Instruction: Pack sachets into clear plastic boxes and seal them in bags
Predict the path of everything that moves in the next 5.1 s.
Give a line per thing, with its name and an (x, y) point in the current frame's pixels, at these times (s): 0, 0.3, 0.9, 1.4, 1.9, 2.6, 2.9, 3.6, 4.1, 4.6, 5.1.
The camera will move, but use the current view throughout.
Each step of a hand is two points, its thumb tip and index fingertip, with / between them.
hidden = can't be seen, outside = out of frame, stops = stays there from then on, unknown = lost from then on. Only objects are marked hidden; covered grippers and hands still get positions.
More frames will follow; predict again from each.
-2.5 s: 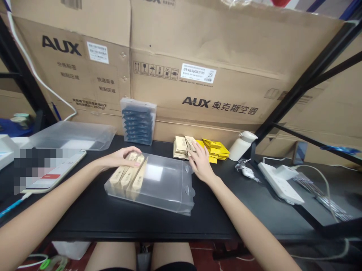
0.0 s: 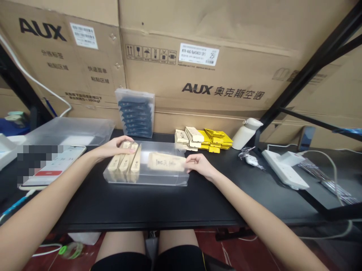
clear plastic box: (147, 164) (148, 165) (154, 167) (167, 177) (167, 176) (149, 171) (150, 171) (150, 170) (150, 170) (145, 166) (144, 166)
beige paper sachet: (167, 162) (168, 155) (163, 160) (158, 166) (158, 165) (143, 161) stops
beige paper sachet: (181, 135) (181, 135) (181, 135) (181, 135) (181, 135) (181, 135) (181, 135) (183, 135) (182, 137) (197, 144) (184, 165)
left hand: (136, 151)/(134, 143) (136, 151)/(135, 144) (141, 153)/(139, 146) (154, 160)/(153, 150) (152, 159)/(151, 150) (138, 154)/(139, 146) (139, 154)/(140, 145) (138, 153)/(139, 145) (139, 153)/(139, 145) (134, 152)/(134, 144) (133, 151)/(134, 144)
right hand: (182, 165)/(185, 164) (181, 160)/(183, 161) (176, 167)/(173, 161) (170, 178)/(159, 163) (171, 174)/(161, 164) (193, 149)/(190, 147) (188, 151)/(184, 144) (188, 148)/(184, 148) (191, 146)/(190, 148) (209, 135)/(212, 138) (196, 154)/(199, 153)

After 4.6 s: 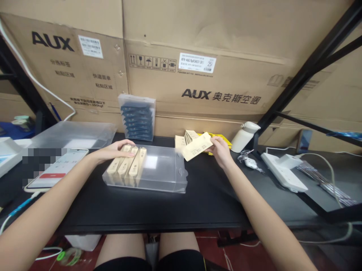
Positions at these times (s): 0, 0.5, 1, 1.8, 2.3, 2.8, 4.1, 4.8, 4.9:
clear plastic box: (146, 169) (145, 169) (146, 167) (151, 170) (161, 172) (162, 172) (144, 176) stops
beige paper sachet: (197, 147) (184, 168) (177, 156) (163, 161) (163, 165) (157, 170) (143, 170) stops
left hand: (135, 154)/(136, 147) (135, 154)/(135, 147) (134, 153)/(135, 147) (140, 156)/(140, 148) (147, 158)/(145, 150) (148, 159)/(147, 150) (133, 158)/(136, 150) stops
right hand: (209, 138)/(211, 141) (196, 156)/(199, 155) (192, 160)/(196, 158) (176, 176)/(178, 174) (171, 185)/(171, 181) (169, 189)/(159, 169) (188, 157)/(181, 152) (189, 154)/(183, 143) (190, 151)/(185, 139)

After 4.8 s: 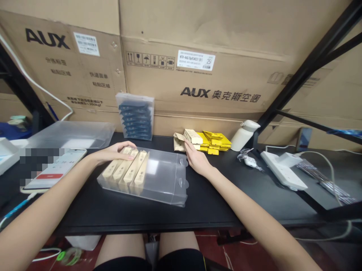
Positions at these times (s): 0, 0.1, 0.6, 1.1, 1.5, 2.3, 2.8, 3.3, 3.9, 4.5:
clear plastic box: (144, 175) (144, 176) (144, 174) (144, 169) (145, 165) (158, 170) (158, 170) (152, 171) (141, 175) (142, 175)
beige paper sachet: (180, 139) (180, 139) (202, 139) (191, 154) (168, 155) (158, 161) (158, 161) (145, 160) stops
left hand: (133, 158)/(136, 150) (133, 158)/(136, 150) (134, 157)/(135, 149) (133, 154)/(133, 148) (134, 153)/(133, 147) (144, 157)/(143, 150) (144, 157)/(143, 150) (140, 157)/(140, 149) (131, 157)/(135, 149) (133, 157)/(135, 149)
right hand: (188, 154)/(183, 142) (190, 151)/(185, 138) (214, 136)/(221, 137) (201, 143)/(205, 145) (183, 160)/(184, 159) (171, 188)/(162, 170) (170, 186)/(160, 173) (181, 170)/(175, 172) (184, 159)/(178, 155) (189, 150)/(187, 150)

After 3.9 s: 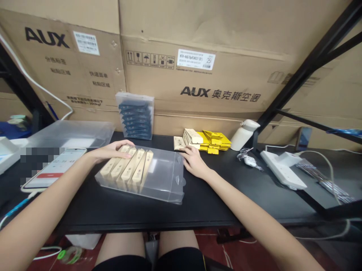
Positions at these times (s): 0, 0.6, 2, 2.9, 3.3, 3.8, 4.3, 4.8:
clear plastic box: (141, 174) (142, 174) (145, 160) (152, 166) (154, 168) (154, 167) (147, 168) (147, 168)
beige paper sachet: (179, 143) (181, 145) (171, 154) (162, 163) (161, 167) (155, 168) stops
left hand: (131, 156)/(135, 148) (133, 156)/(135, 148) (133, 148)/(132, 143) (140, 154)/(138, 147) (142, 155)/(141, 148) (142, 155)/(140, 148) (137, 154)/(136, 148) (137, 154)/(136, 147)
right hand: (184, 158)/(178, 155) (189, 150)/(187, 149) (186, 151)/(188, 152) (176, 176)/(171, 170) (175, 175)/(165, 167) (177, 175)/(169, 169) (201, 146)/(199, 141) (200, 146)/(198, 138)

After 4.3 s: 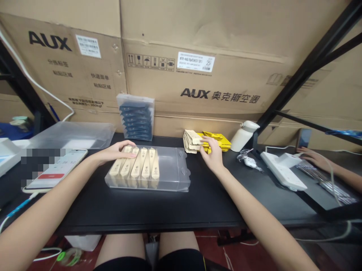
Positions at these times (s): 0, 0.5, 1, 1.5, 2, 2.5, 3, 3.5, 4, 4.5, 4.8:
beige paper sachet: (193, 136) (195, 138) (196, 139) (201, 153) (189, 168) (179, 166) (173, 173) (168, 168) (161, 163) (161, 163) (158, 160)
right hand: (201, 147)/(199, 142) (200, 147)/(198, 140) (201, 146)/(198, 141) (212, 140)/(212, 140) (191, 152)/(189, 155) (190, 164)/(185, 154) (186, 164)/(181, 157) (180, 159)/(176, 154) (178, 172)/(167, 163) (182, 177)/(168, 165) (186, 167)/(178, 162)

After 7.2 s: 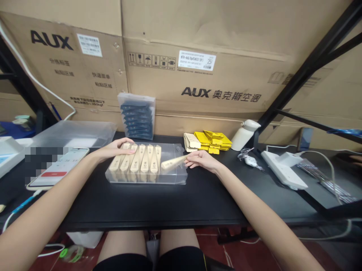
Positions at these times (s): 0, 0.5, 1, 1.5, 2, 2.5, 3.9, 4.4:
beige paper sachet: (174, 162) (171, 169) (165, 168) stops
beige paper sachet: (192, 140) (192, 140) (192, 140) (192, 140) (192, 140) (192, 140) (206, 140) (188, 165)
right hand: (187, 159)/(185, 159) (183, 162)/(178, 160) (181, 166)/(172, 158) (182, 167)/(171, 162) (184, 162)/(178, 161) (195, 150)/(193, 141) (209, 139)/(211, 134) (195, 154)/(193, 155)

